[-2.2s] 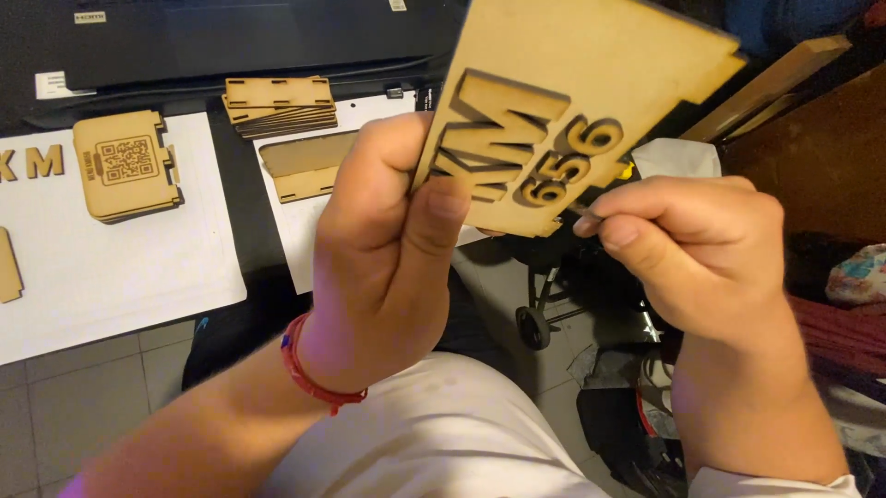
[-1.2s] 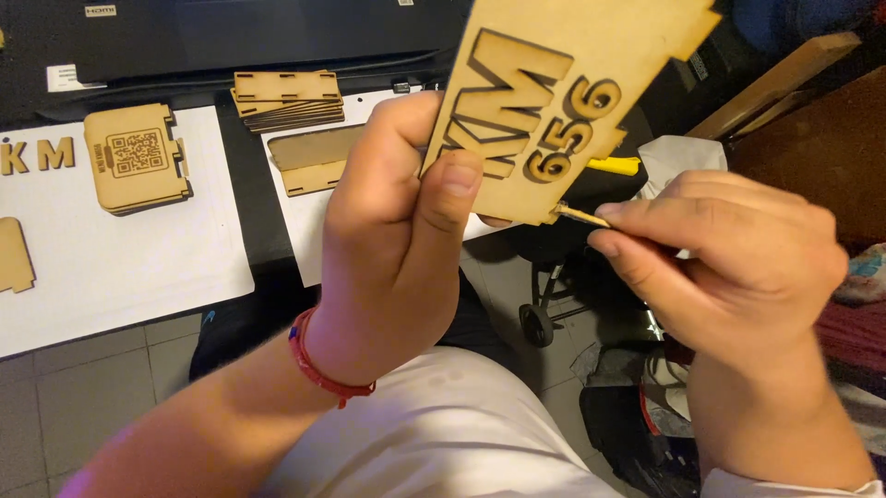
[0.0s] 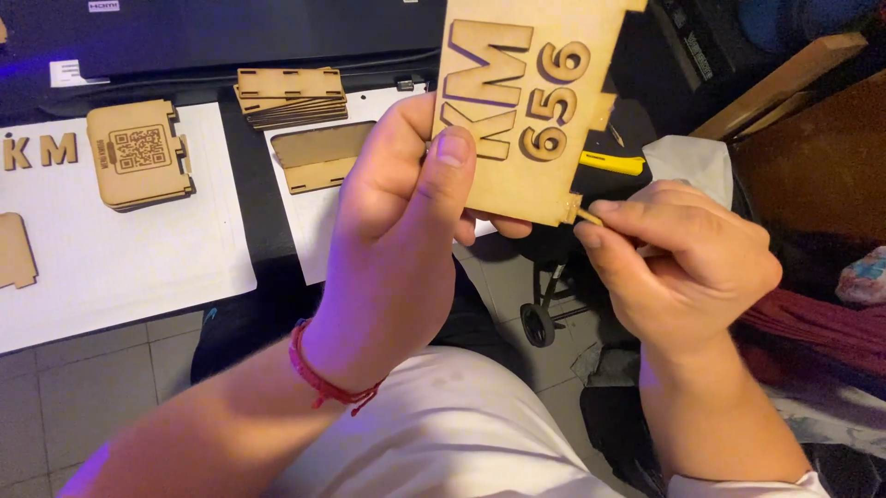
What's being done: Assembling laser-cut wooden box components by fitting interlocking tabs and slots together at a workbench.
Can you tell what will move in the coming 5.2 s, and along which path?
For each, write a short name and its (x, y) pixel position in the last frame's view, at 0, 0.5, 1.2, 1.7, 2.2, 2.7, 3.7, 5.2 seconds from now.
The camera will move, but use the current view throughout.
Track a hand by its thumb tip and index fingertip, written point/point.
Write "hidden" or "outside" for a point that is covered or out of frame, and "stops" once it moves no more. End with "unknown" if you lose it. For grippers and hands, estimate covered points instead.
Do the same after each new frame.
KM 656 wooden panel: (529, 94) (332, 76) (280, 125) (324, 136) (331, 158) (330, 161) (333, 163) (343, 164)
small thin wooden stick: (590, 217) (509, 142) (445, 160) hidden hidden hidden hidden hidden
left hand: (456, 135)/(489, 134) (275, 134)/(302, 118) (229, 141)/(237, 132) (288, 146)/(280, 132) (288, 142)/(272, 166) (280, 143)/(274, 164) (283, 151)/(284, 168) (275, 167)/(288, 171)
right hand: (580, 218)/(605, 212) (524, 141)/(518, 145) (463, 172)/(449, 157) (381, 144)/(364, 100) (385, 146)/(378, 139) (381, 147)/(380, 137) (395, 150)/(394, 143) (389, 154)/(403, 148)

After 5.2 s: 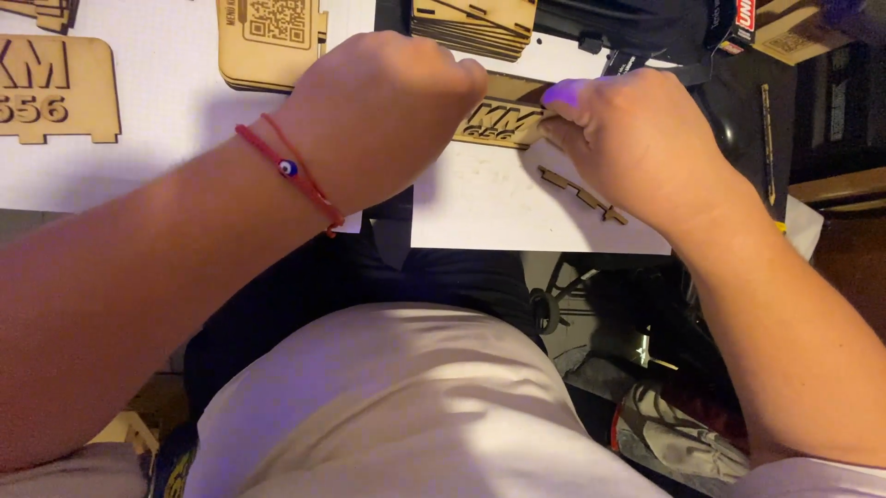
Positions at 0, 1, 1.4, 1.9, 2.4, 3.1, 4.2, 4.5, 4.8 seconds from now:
KM 656 wooden panel: (498, 122) (496, 123) (501, 124) (499, 116) (491, 117) (485, 118) (476, 120) (488, 116) (500, 116)
left hand: (426, 98)/(439, 109) (422, 115)/(443, 115) (450, 104)/(447, 112) (450, 72)/(443, 86) (440, 64)/(456, 84) (429, 64)/(450, 80) (417, 67)/(412, 104) (448, 55)/(407, 97) (492, 50)/(485, 51)
right hand: (549, 127)/(569, 127) (550, 135)/(546, 115) (548, 135)/(558, 121) (564, 82)/(529, 83) (515, 92)/(473, 87) (551, 99)/(501, 83) (513, 73)/(476, 77) (611, 97)/(591, 85) (522, 178)/(568, 54)

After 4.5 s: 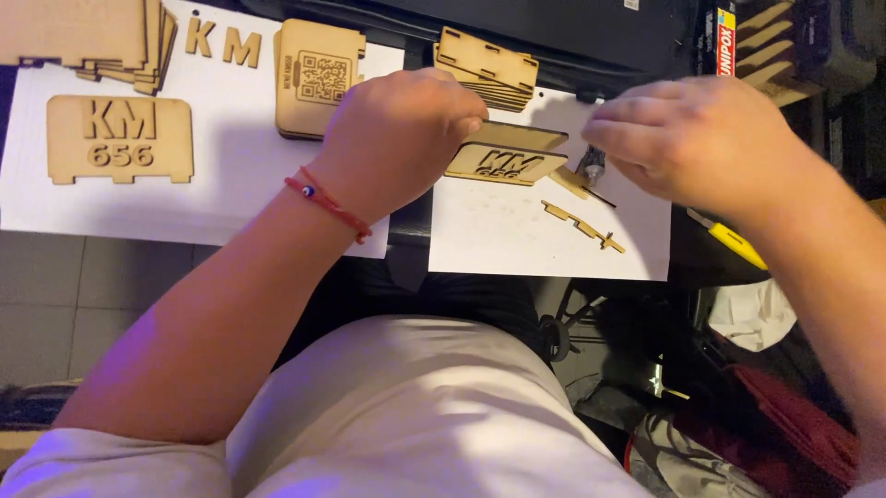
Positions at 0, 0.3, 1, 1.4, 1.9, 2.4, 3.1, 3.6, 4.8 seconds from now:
KM 656 wooden panel: (504, 163) (514, 163) (521, 164) (531, 166) (525, 161) (518, 125) (632, 173) (756, 237) (732, 235)
slotted wooden base with upright panel: (515, 138) (515, 138) (515, 138) (515, 138) (524, 130) (522, 84) (560, 150) (671, 199) (651, 196)
left hand: (471, 113)/(436, 146) (508, 112)/(501, 111) (510, 116)/(491, 131) (487, 109)/(513, 85) (482, 120)/(505, 112) (472, 80)/(492, 66) (596, 330)/(631, 16) (705, 319)/(772, 83) (682, 332)/(719, 148)
right hand: (608, 145)/(591, 135) (532, 212)/(571, 112) (534, 211)/(553, 121) (650, 237)/(636, 208) (570, 200)/(580, 167) (527, 199)/(525, 206) (679, 226)/(594, 157) outside/(829, 126) (703, 310)/(697, 135)

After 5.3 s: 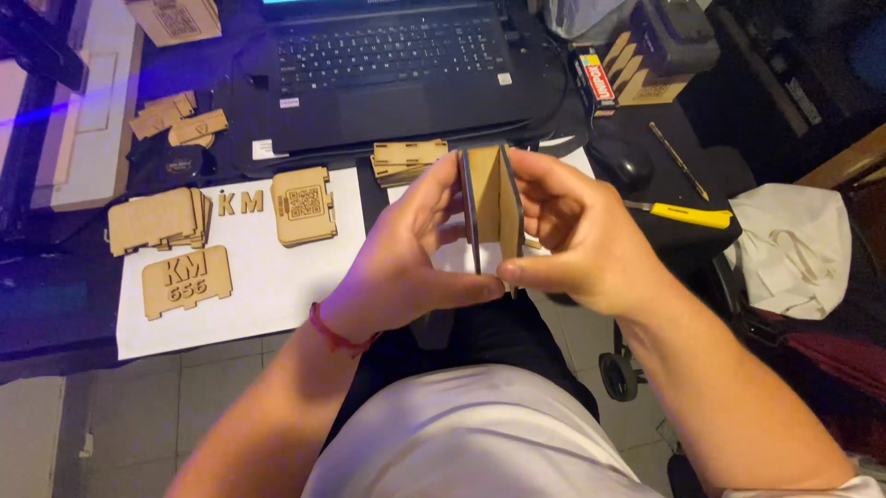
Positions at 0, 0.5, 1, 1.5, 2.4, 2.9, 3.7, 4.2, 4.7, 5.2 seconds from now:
KM 656 wooden panel: (511, 210) (507, 209) (500, 218) (493, 220) (473, 207) (465, 205) (512, 232) (519, 253) (516, 255) (504, 254)
slotted wooden base with upright panel: (473, 205) (471, 203) (468, 210) (461, 211) (449, 208) (445, 219) (475, 246) (476, 262) (473, 265) (464, 263)
left hand: (507, 287)/(497, 164) (509, 280)/(493, 160) (504, 288)/(494, 173) (494, 285)/(489, 177) (460, 225)/(461, 168) (426, 176)/(480, 184) (468, 272)/(484, 168) (468, 296)/(489, 185) (462, 290)/(482, 189) (462, 290)/(474, 192)
right hand: (501, 273)/(493, 158) (496, 264)/(483, 161) (489, 275)/(480, 168) (483, 270)/(471, 175) (488, 250)/(478, 165) (472, 279)/(491, 135) (477, 299)/(497, 152) (488, 297)/(509, 184) (492, 291)/(506, 188) (476, 289)/(488, 193)

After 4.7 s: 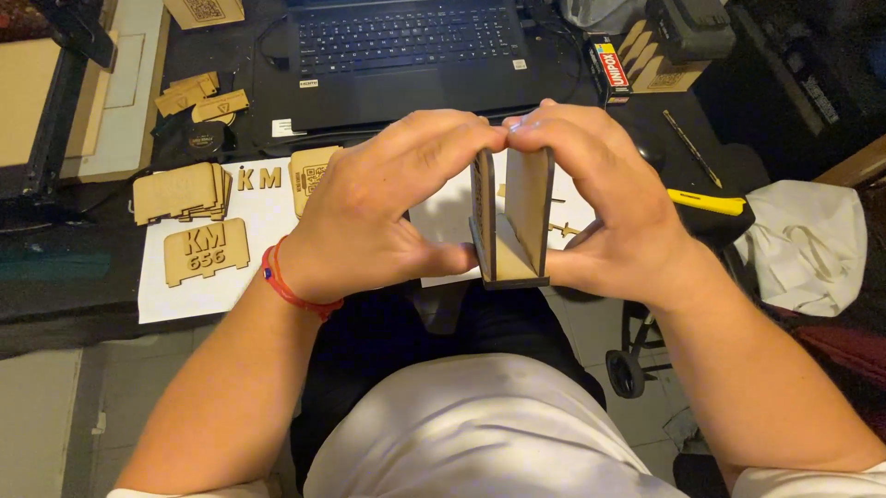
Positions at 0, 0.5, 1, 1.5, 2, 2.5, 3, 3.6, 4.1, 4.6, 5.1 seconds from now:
KM 656 wooden panel: (530, 205) (518, 207) (478, 215) (471, 231) (391, 254) (440, 211) (477, 220) (465, 217) (467, 211) (496, 208) (504, 194)
slotted wooden base with upright panel: (487, 214) (478, 216) (438, 245) (430, 232) (350, 252) (407, 218) (446, 223) (427, 221) (424, 212) (459, 215) (467, 201)
notched wooden scrap strip: (563, 228) (563, 228) (563, 228) (563, 228) (563, 228) (559, 200) (507, 122) (490, 138) (505, 143) (519, 170) (526, 187)
left hand: (476, 245)/(499, 137) (476, 247)/(490, 144) (422, 230)/(441, 229) (473, 324)/(404, 154) (431, 329)/(417, 276) (461, 280)/(407, 160) (483, 279)/(448, 153) (476, 306)/(437, 153) (460, 321)/(461, 193) (494, 309)/(469, 147) (505, 294)/(464, 130)
right hand: (505, 245)/(522, 139) (489, 246)/(504, 145) (493, 331)/(539, 125) (472, 315)/(543, 163) (562, 224)/(554, 214) (574, 208)/(573, 211) (512, 138)/(527, 143) (496, 148)/(518, 151) (514, 156)/(534, 158) (521, 192)/(543, 197) (523, 212)/(549, 222)

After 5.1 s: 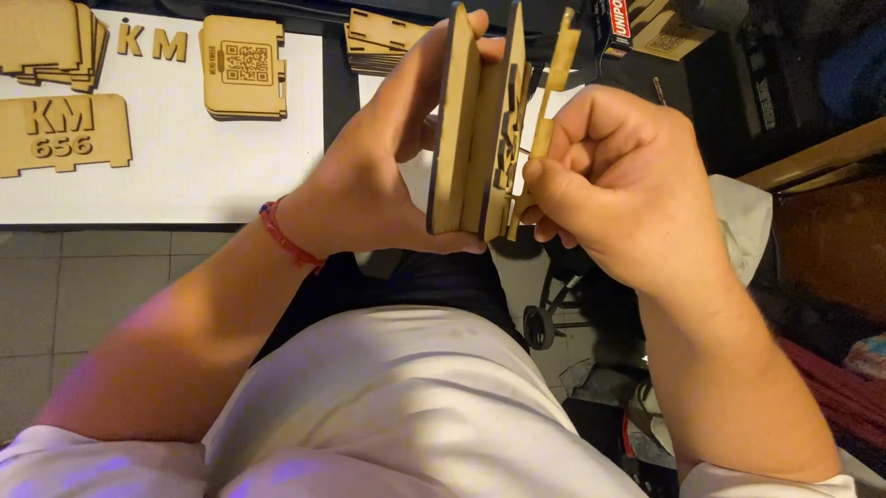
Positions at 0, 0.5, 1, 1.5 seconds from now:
KM 656 wooden panel: (507, 127) (525, 112) (514, 92) (478, 85)
slotted wooden base with upright panel: (457, 127) (477, 111) (461, 94) (426, 83)
notched wooden scrap strip: (545, 122) (555, 140) (643, 122) (712, 92)
left hand: (483, 255)/(470, 23) (510, 222)/(503, 4) (498, 205)/outside (482, 202)/outside
right hand: (523, 156)/(553, 175) (535, 171)/(563, 186) (618, 156)/(629, 153) (673, 133)/(681, 132)

